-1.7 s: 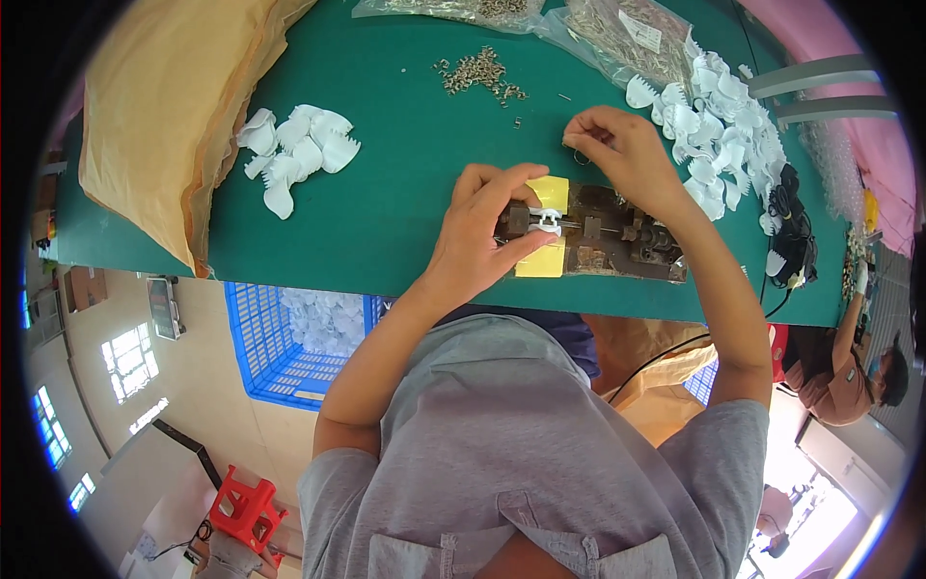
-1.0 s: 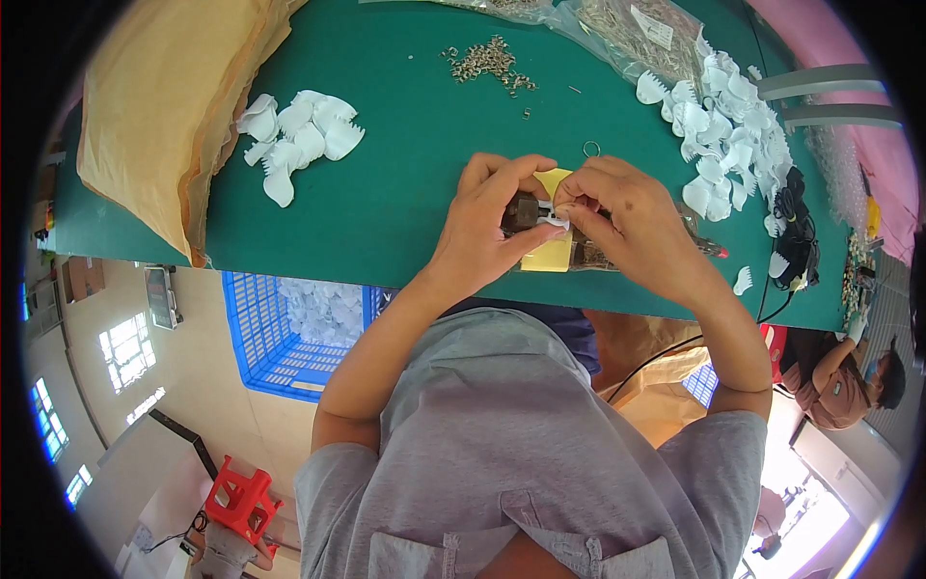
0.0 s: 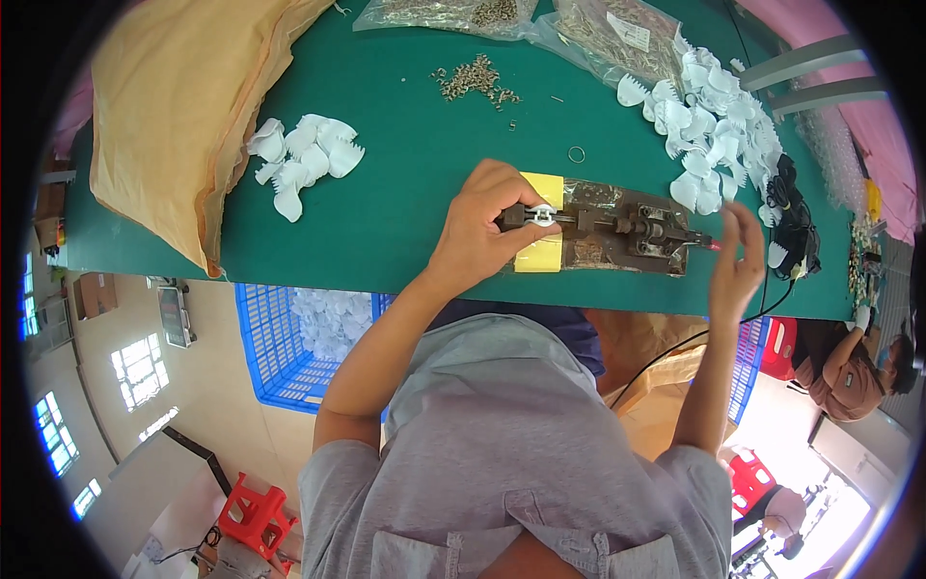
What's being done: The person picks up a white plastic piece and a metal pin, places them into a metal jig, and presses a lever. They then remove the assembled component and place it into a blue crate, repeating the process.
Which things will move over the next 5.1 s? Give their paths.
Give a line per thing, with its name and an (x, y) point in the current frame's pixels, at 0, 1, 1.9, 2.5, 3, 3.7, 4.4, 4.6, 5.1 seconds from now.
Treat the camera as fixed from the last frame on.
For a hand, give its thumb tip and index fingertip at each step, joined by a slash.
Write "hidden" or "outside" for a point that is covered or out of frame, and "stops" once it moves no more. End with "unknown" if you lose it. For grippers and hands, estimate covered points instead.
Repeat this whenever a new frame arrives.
white plastic clip half: hidden hidden hidden hidden hidden hidden hidden (321, 138) (568, 272)
thin metal pin: (557, 98) (552, 125) hidden hidden hidden hidden hidden hidden hidden
left hand: (548, 229)/(534, 208) (543, 230)/(529, 211) (544, 230)/(532, 210) (543, 233)/(529, 211) (546, 232)/(529, 212) (537, 232)/(526, 210) (336, 181)/(338, 155) (325, 159)/(336, 138) (538, 274)/(559, 263)
right hand: (718, 221)/(720, 206) (555, 131)/(562, 128) (618, 227)/(612, 200) (708, 221)/(707, 205) (744, 228)/(732, 235) (754, 218)/(742, 226) (742, 212)/(731, 217) (694, 141)/(691, 129) (640, 93)/(624, 86)

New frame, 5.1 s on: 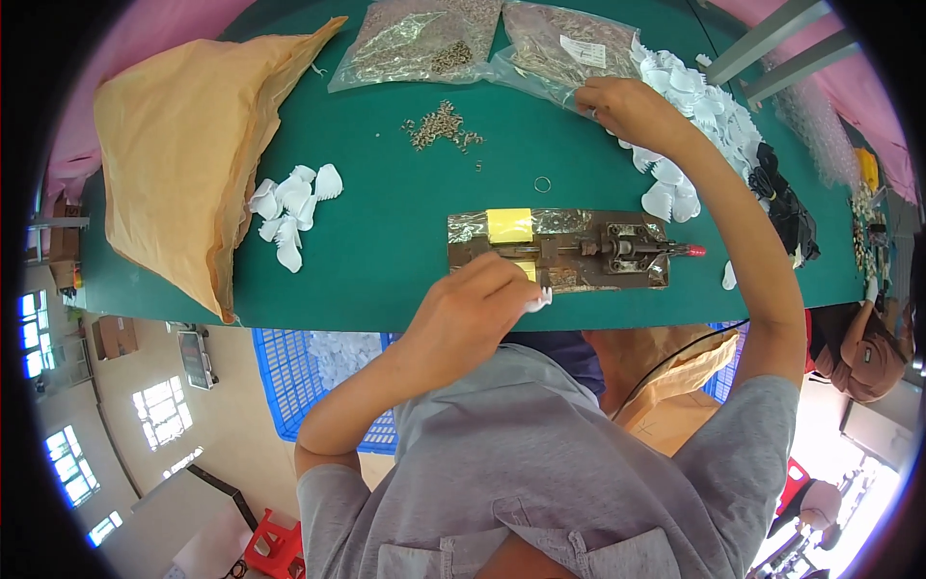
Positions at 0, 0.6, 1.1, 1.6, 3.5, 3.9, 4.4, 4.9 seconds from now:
white plastic clip half: (540, 300) (510, 261) stops
white plastic clip half: (592, 110) (510, 232) (504, 244) stops
left hand: (512, 305)/(529, 292) (505, 267)/(498, 220) (502, 267)/(496, 206) (511, 272)/(502, 238) stops
right hand: (603, 112)/(587, 107) (527, 225)/(531, 221) (529, 261)/(532, 248) (528, 263)/(530, 256) (498, 166)/(500, 158) (525, 235)/(528, 232) (525, 248)/(526, 243) (523, 245)/(524, 233)

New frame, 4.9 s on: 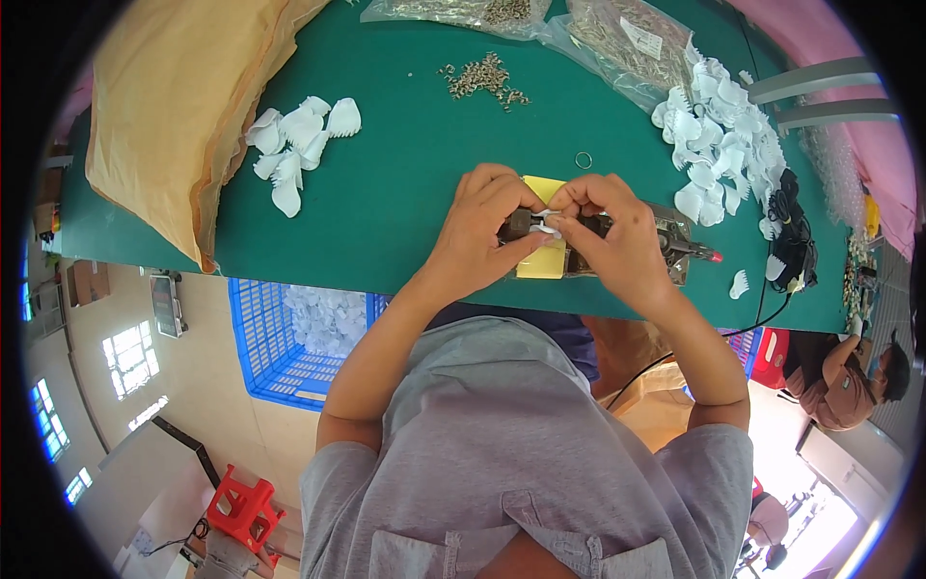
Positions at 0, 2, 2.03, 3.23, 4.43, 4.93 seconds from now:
left hand: (545, 244)/(535, 215) (552, 240)/(530, 162) (550, 239)/(531, 162) (550, 240)/(529, 177) (549, 236)/(536, 216) (545, 233)/(538, 217)
right hand: (557, 220)/(562, 208) (557, 199)/(559, 195) (558, 190)/(559, 185) (561, 219)/(562, 212) (722, 231)/(723, 222) (705, 213)/(703, 205)

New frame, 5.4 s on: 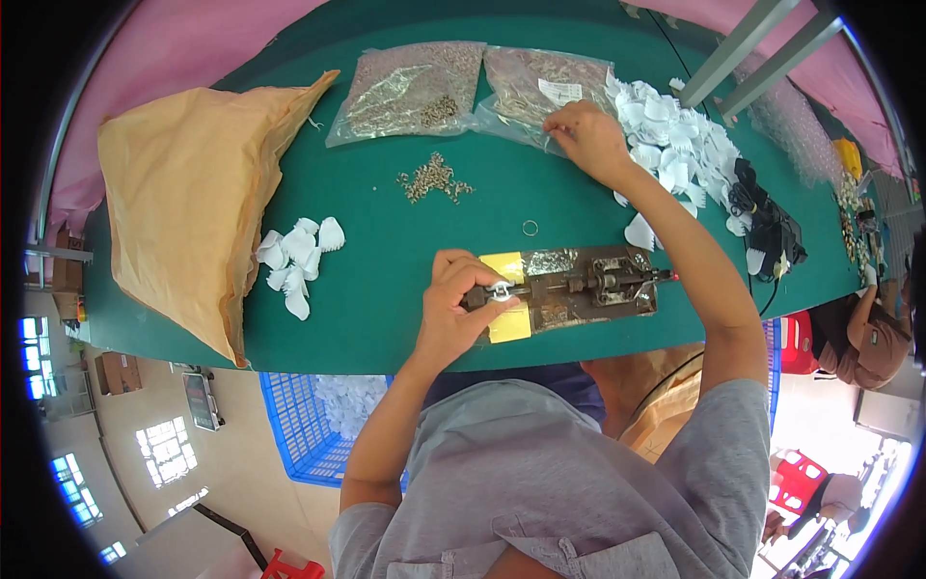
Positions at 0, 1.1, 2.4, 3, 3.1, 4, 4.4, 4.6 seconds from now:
red-handled jig lever: (666, 275) (666, 275) (668, 273) (671, 274) (670, 273) (701, 272) (683, 272) (673, 273)
left hand: (511, 303)/(499, 291) (515, 300)/(499, 284) (516, 305)/(505, 283) (516, 306)/(513, 282) (516, 306)/(513, 283) (518, 303)/(505, 288) (362, 375)/(344, 344) (315, 255)/(307, 227)
right hand: (555, 134)/(553, 129) (528, 288)/(525, 279) (686, 269)/(679, 260) (686, 270)/(680, 260) (687, 270)/(680, 260) (735, 228)/(713, 237) (710, 244)/(695, 247) (692, 225)/(678, 224)

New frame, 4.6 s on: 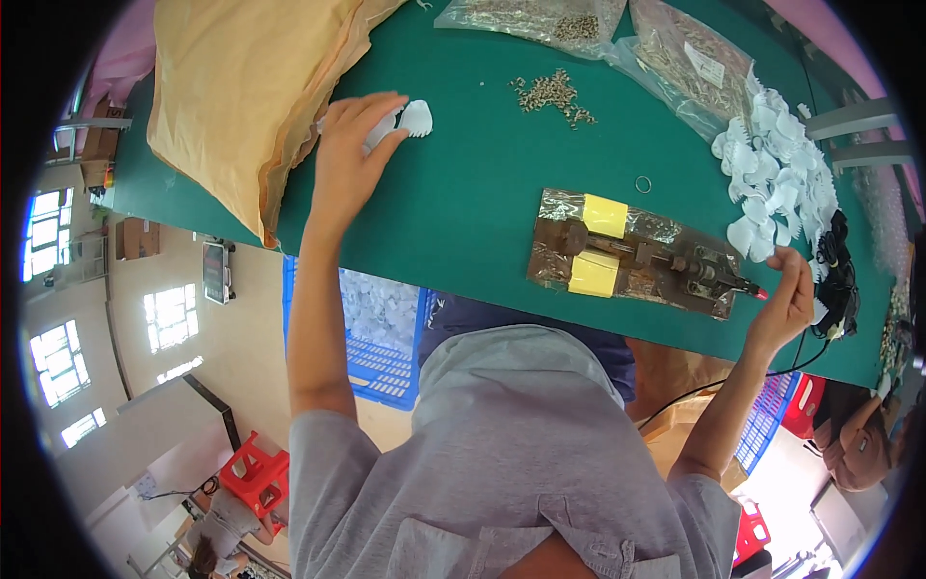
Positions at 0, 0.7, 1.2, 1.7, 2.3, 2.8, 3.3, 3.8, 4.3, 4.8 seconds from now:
white plastic clip half: (382, 129) (431, 104) (571, 273) (606, 265) (600, 253) (602, 251) stops
white plastic clip half: hidden hidden hidden (756, 177) (600, 235) (603, 233) (601, 235) (608, 236) stops
white toothed plastic piece: (417, 119) (448, 106) stops
left hand: (397, 137)/(396, 104) (433, 114)/(430, 102) (562, 290)/(578, 265) (576, 278)/(603, 261) (584, 255)/(592, 191) (581, 255)/(592, 197) (586, 256)/(591, 198) (594, 254)/(598, 200) (600, 260)/(602, 201) (598, 259)/(606, 207)
right hand: (791, 258)/(777, 249) (758, 199)/(760, 189) (745, 179)/(743, 169) (745, 182)/(751, 174) (611, 249)/(600, 226) (614, 249)/(616, 223) (613, 246)/(618, 236) (630, 144)/(629, 137) (625, 138)/(632, 132) (639, 164)/(634, 156)

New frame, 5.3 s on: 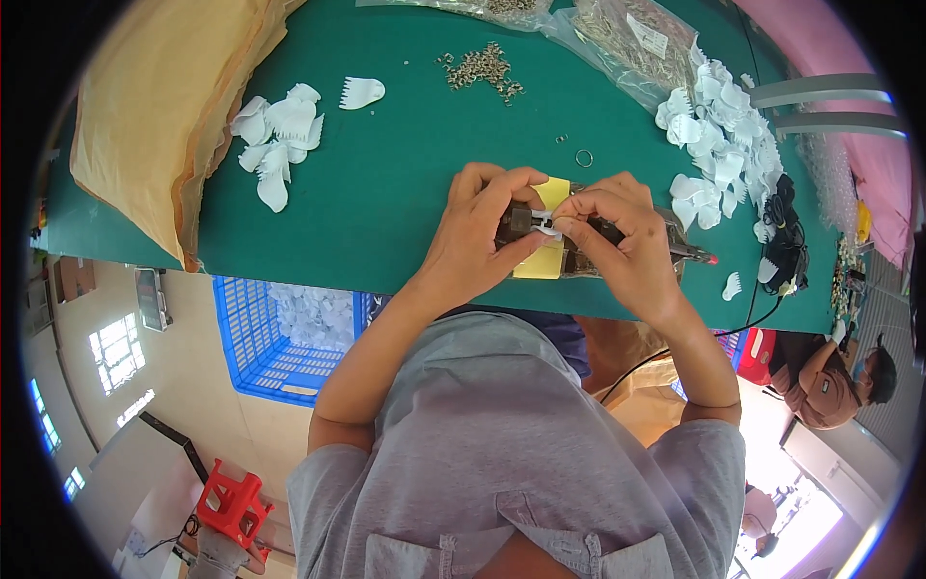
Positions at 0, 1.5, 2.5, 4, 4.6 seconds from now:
left hand: (538, 242)/(541, 179) (540, 233)/(537, 215) stops
right hand: (566, 227)/(565, 220) (693, 208)/(693, 197) (603, 83)/(606, 82) (737, 247)/(727, 251) (787, 226)/(760, 266)

